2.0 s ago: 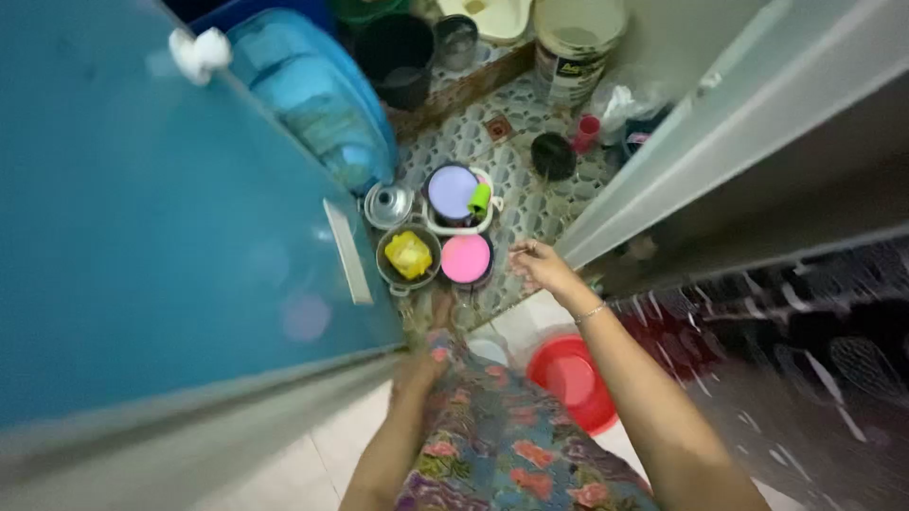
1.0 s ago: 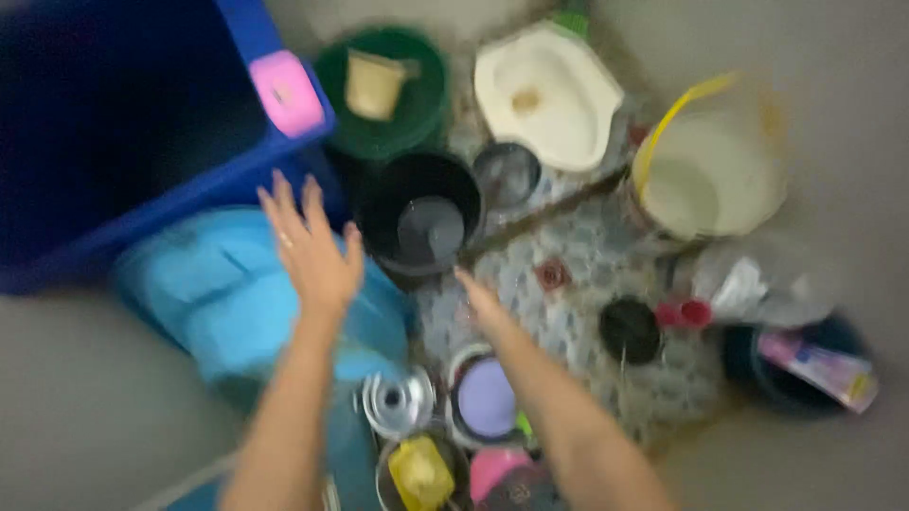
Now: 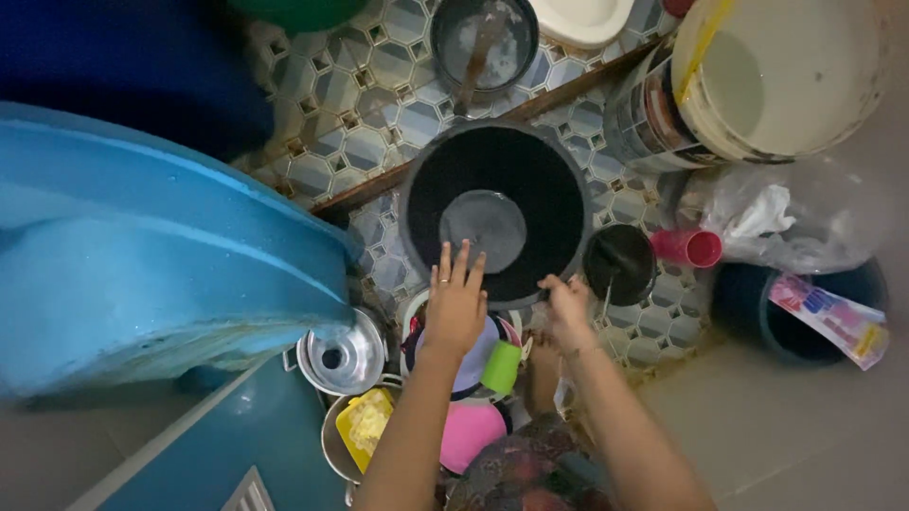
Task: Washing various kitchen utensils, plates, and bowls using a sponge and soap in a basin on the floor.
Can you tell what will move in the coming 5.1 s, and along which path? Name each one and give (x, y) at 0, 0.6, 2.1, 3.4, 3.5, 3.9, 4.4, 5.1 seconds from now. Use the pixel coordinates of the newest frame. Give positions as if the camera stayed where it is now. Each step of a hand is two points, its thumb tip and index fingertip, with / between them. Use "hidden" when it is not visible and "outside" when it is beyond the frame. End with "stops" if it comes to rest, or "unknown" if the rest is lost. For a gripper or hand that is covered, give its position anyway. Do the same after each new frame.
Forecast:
black plastic bucket: (496, 213) (496, 207) (454, 212) (454, 212) (489, 217) (497, 227) (402, 208) (405, 163)
beige water dipper: hidden hidden (163, 37) outside outside (533, 172) (422, 97) outside
left hand: (482, 292)/(481, 251) (475, 298)/(472, 257) (94, 292)/(87, 289) (393, 242)/(358, 236) (463, 255)/(426, 246) (478, 291)/(461, 292) (408, 292)/(392, 296) (410, 244)/(380, 251)
right hand: (545, 276)/(548, 272) (527, 268)/(535, 263) (247, 46)/(250, 37) (364, 51)/(366, 56) (431, 65)/(425, 71) (604, 233)/(600, 236) (511, 212)/(515, 197) (441, 88)/(437, 79)

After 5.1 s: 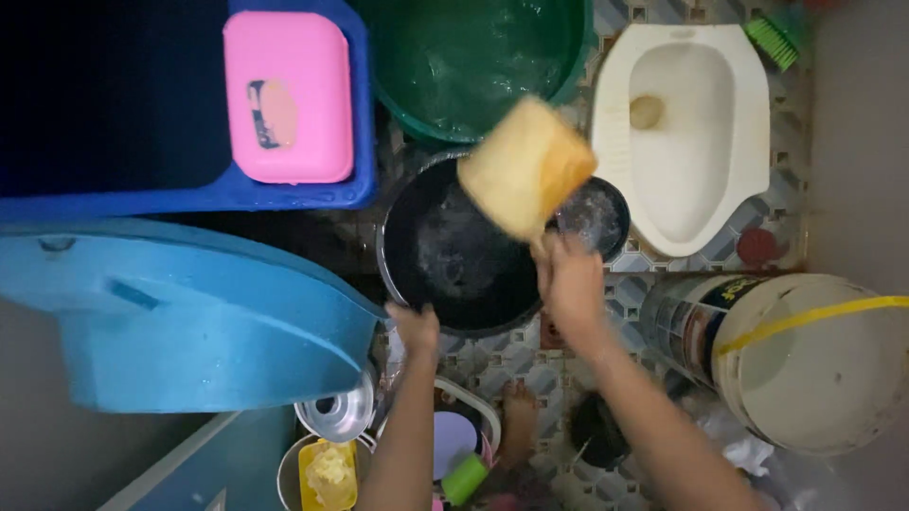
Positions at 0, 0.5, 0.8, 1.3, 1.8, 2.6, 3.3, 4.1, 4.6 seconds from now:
black plastic bucket: (466, 244) (430, 250) (434, 244) (456, 252) (451, 242) (461, 246) (474, 246) (465, 242) (465, 257)
beige water dipper: (525, 168) (451, 93) (417, 107) (472, 134) (419, 22) (462, 67) (428, 19) (441, 82) (492, 155)
left hand: (426, 305)/(398, 293) (383, 306)/(349, 277) (388, 311)/(359, 267) (415, 306)/(381, 267) (420, 306)/(384, 264) (425, 308)/(391, 268) (428, 312)/(403, 285) (427, 307)/(397, 272) (428, 315)/(401, 274)
right hand: (542, 255)/(543, 244) (456, 118)/(457, 117) (455, 124)/(456, 138) (519, 212)/(538, 204) (477, 103)/(471, 88) (512, 137)/(517, 140) (492, 91)/(485, 77) (489, 154)/(484, 154) (516, 206)/(516, 191)

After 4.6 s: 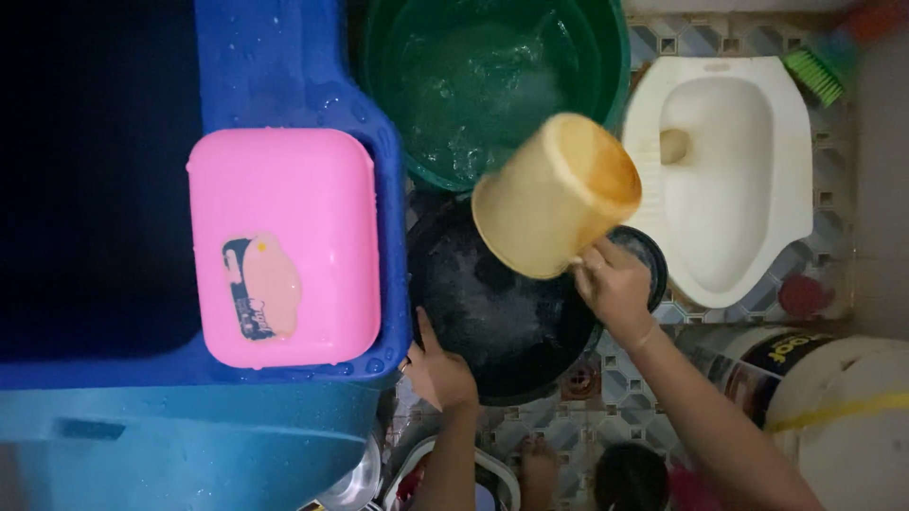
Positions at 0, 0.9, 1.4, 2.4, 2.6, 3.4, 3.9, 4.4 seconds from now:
black plastic bucket: (500, 305) (517, 295) (500, 299) (521, 276) (510, 288) (505, 287) (507, 285) (493, 285)
beige water dipper: (555, 196) (495, 97) (558, 196) (475, 78) (506, 120) (520, 44) (452, 72) (511, 176)
left hand: (443, 358)/(418, 307) (445, 353)/(425, 318) (453, 353)/(427, 308) (453, 333)/(426, 294) (445, 338)/(429, 289) (447, 344)/(428, 297) (447, 344)/(429, 293) (439, 336)/(425, 288)
right hand: (575, 260)/(579, 245) (532, 178)/(529, 173) (600, 270)/(619, 269) (532, 156)/(531, 156) (572, 217)/(572, 208) (551, 101)/(549, 102) (524, 150)/(527, 156) (584, 332)/(600, 340)

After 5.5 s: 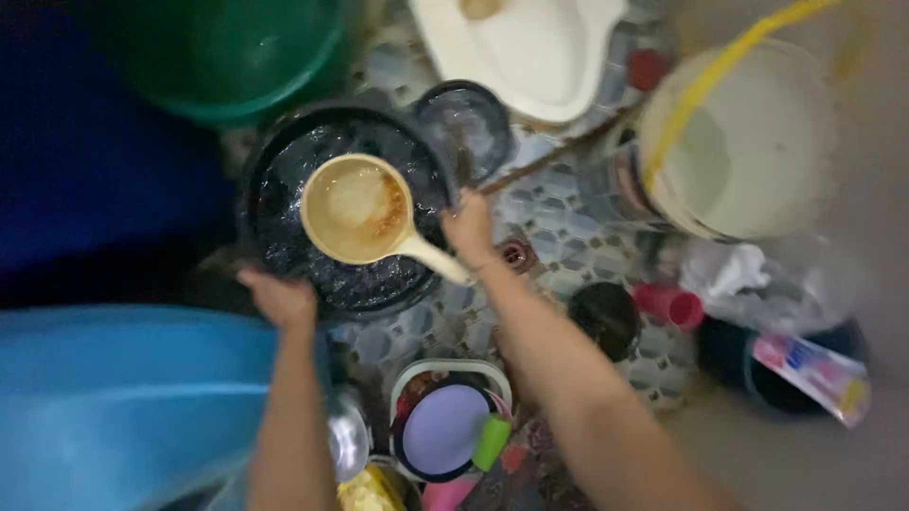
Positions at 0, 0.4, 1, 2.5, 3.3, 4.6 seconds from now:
black plastic bucket: (348, 213) (377, 272) (469, 277) (484, 296) (490, 360) (536, 383)
pink detergent packet: (812, 375) (812, 375) (812, 375) (812, 375) (773, 422) (703, 421)
left hand: (292, 281)/(254, 270) (303, 329)/(284, 310) (394, 299)/(387, 282) (423, 315)/(432, 270) (456, 350)/(468, 296) (561, 389)/(571, 376)
right hand: (444, 211)/(453, 203) (470, 291)/(473, 281) (527, 312)/(528, 306) (472, 363)/(477, 359) (707, 397)/(698, 395) (655, 343)/(651, 333)

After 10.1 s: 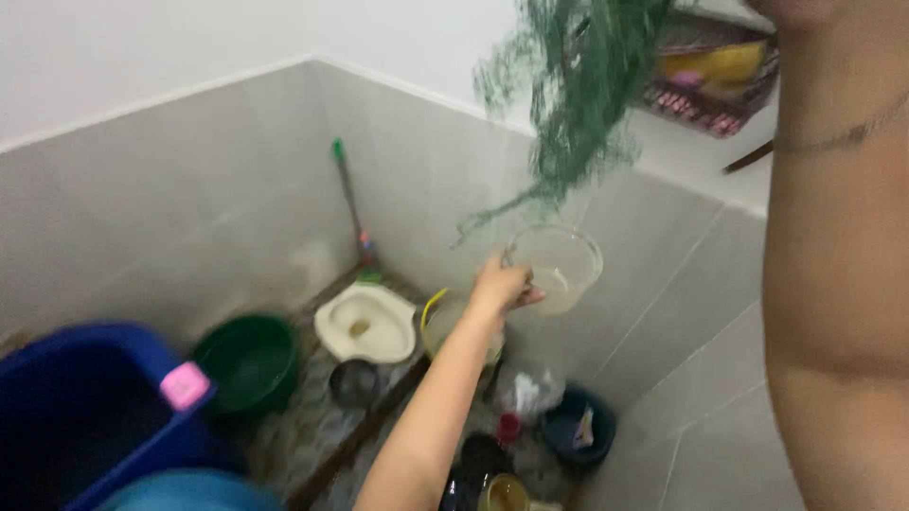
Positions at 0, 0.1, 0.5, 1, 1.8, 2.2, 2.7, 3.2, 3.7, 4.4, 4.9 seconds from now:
clear plastic container: (554, 268) (525, 293) (476, 371) (433, 440) (492, 497) (498, 457) outside outside outside stops
green scrubbing net: (575, 117) (561, 142) (376, 380) (375, 376) (479, 396) (485, 368) (479, 447) (503, 498) outside outside outside
left hand: (525, 276)/(511, 251) (495, 303)/(485, 284) (419, 397)/(412, 382) (410, 467)/(404, 457) outside outside outside outside outside outside outside

